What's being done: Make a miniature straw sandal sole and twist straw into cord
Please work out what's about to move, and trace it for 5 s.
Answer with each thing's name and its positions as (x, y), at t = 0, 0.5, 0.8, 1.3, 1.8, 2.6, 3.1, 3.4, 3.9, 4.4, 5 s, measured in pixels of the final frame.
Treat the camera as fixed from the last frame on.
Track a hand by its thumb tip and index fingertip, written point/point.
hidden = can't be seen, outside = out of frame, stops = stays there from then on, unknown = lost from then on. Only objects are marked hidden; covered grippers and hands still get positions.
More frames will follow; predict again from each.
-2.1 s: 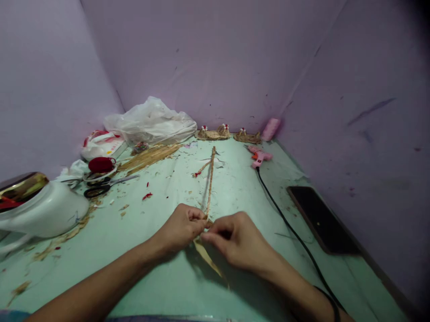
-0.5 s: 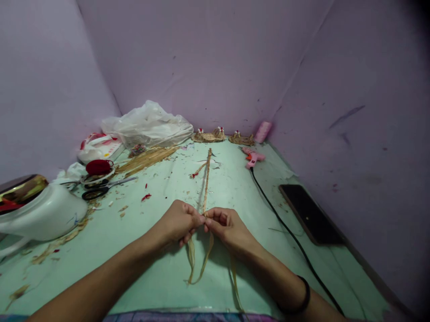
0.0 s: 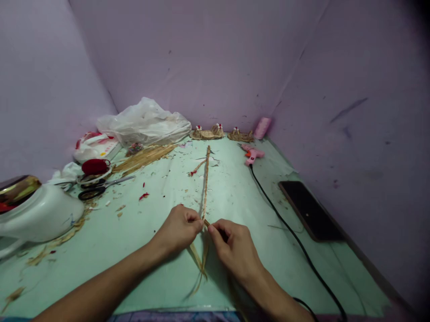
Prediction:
left hand: (202, 224)/(196, 233) (207, 223)/(206, 234) (203, 222)/(200, 230) (195, 222)/(194, 233) (204, 247)/(205, 249) (198, 230)/(199, 237) (205, 227)/(201, 233) (203, 231)/(198, 238) (201, 261)/(204, 256) (218, 221)/(209, 235) (211, 228)/(198, 237)
right hand: (210, 227)/(208, 237) (209, 255)/(199, 233) (213, 211)/(209, 221) (200, 220)/(203, 226) (197, 216)/(201, 222) (207, 229)/(208, 237) (209, 223)/(210, 235) (199, 226)/(204, 231) (199, 226)/(201, 230) (197, 224)/(205, 232) (207, 229)/(206, 235)

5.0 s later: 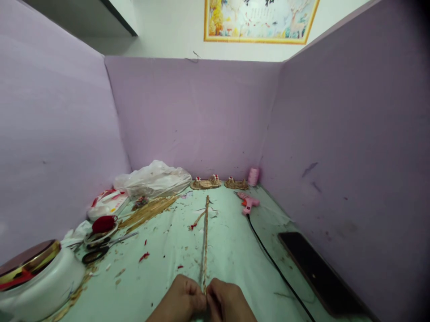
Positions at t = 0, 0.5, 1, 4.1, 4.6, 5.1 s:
flat straw strip: hidden hidden hidden hidden (185, 196) (231, 296)
left hand: (212, 298)/(199, 310) (200, 306)/(200, 313) (202, 296)/(204, 303) unknown

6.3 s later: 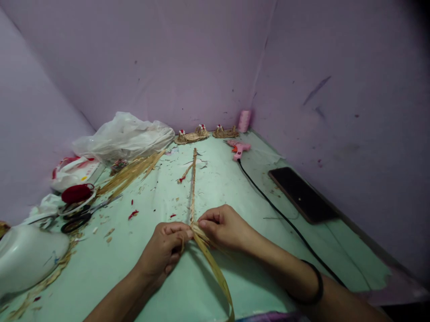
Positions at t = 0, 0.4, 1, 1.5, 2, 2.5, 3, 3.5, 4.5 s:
flat straw strip: (218, 248) (218, 249) (235, 262) (244, 269) (243, 270) (209, 290) (190, 293) (185, 290) hidden
left hand: (195, 231)/(189, 243) (196, 232)/(192, 243) (202, 234)/(200, 235) (200, 236)/(202, 237) (199, 237)/(196, 244) (197, 243)/(195, 252) (197, 238)/(196, 251) (194, 239)/(195, 251) (193, 266)/(198, 252)
right hand: (202, 224)/(198, 235) (197, 235)/(196, 239) (200, 223)/(205, 242) (201, 235)/(201, 246) (205, 236)/(206, 240) (207, 246)/(202, 253) (202, 241)/(203, 229) (199, 243)/(199, 243) (186, 238)/(183, 240)

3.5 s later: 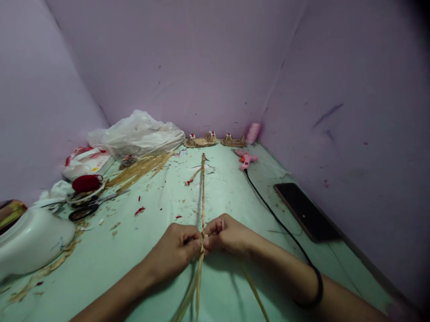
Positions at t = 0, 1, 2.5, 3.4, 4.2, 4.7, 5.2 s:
left hand: (202, 241)/(201, 253) (198, 268)/(202, 255) (202, 258)/(199, 275) (208, 243)/(207, 243) (208, 237)/(203, 235) (210, 245)/(205, 256) (214, 249)/(209, 263)
right hand: (206, 246)/(206, 246) (196, 239)/(191, 240) (199, 242)/(203, 252) (205, 244)/(206, 254) (206, 240)/(205, 251) (212, 242)/(213, 252) (221, 282)/(209, 272)

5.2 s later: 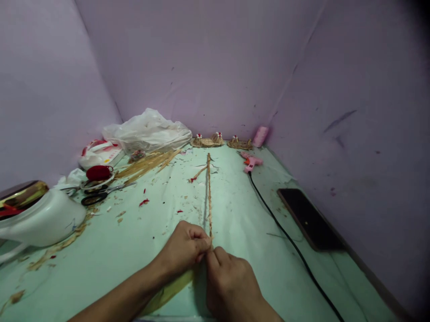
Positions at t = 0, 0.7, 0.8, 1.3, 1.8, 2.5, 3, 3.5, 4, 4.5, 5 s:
left hand: (210, 243)/(205, 256) (207, 239)/(201, 246) (208, 240)/(202, 248) (201, 251)/(196, 265) (203, 257)/(193, 279) (171, 309)/outside unknown
right hand: (215, 276)/(204, 266) (200, 237)/(205, 243) (201, 236)/(207, 247) (201, 241)/(204, 249) (202, 241)/(201, 252) (203, 239)/(204, 251) (202, 239)/(200, 248) (201, 236)/(201, 250) (201, 237)/(199, 251) (200, 236)/(203, 252) (205, 245)/(200, 252)

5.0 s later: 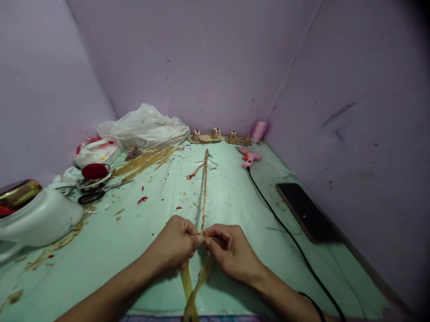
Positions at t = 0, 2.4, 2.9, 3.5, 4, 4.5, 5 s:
twisted straw cord: (204, 199) (193, 176) (190, 150) (197, 168) (194, 171) (187, 171) (183, 174)
right hand: (204, 240)/(199, 247) (201, 147)/(202, 148) (196, 149)/(198, 142) (198, 153)/(196, 153) (194, 153)/(193, 155) (188, 157)/(185, 159) (187, 159)/(186, 162)

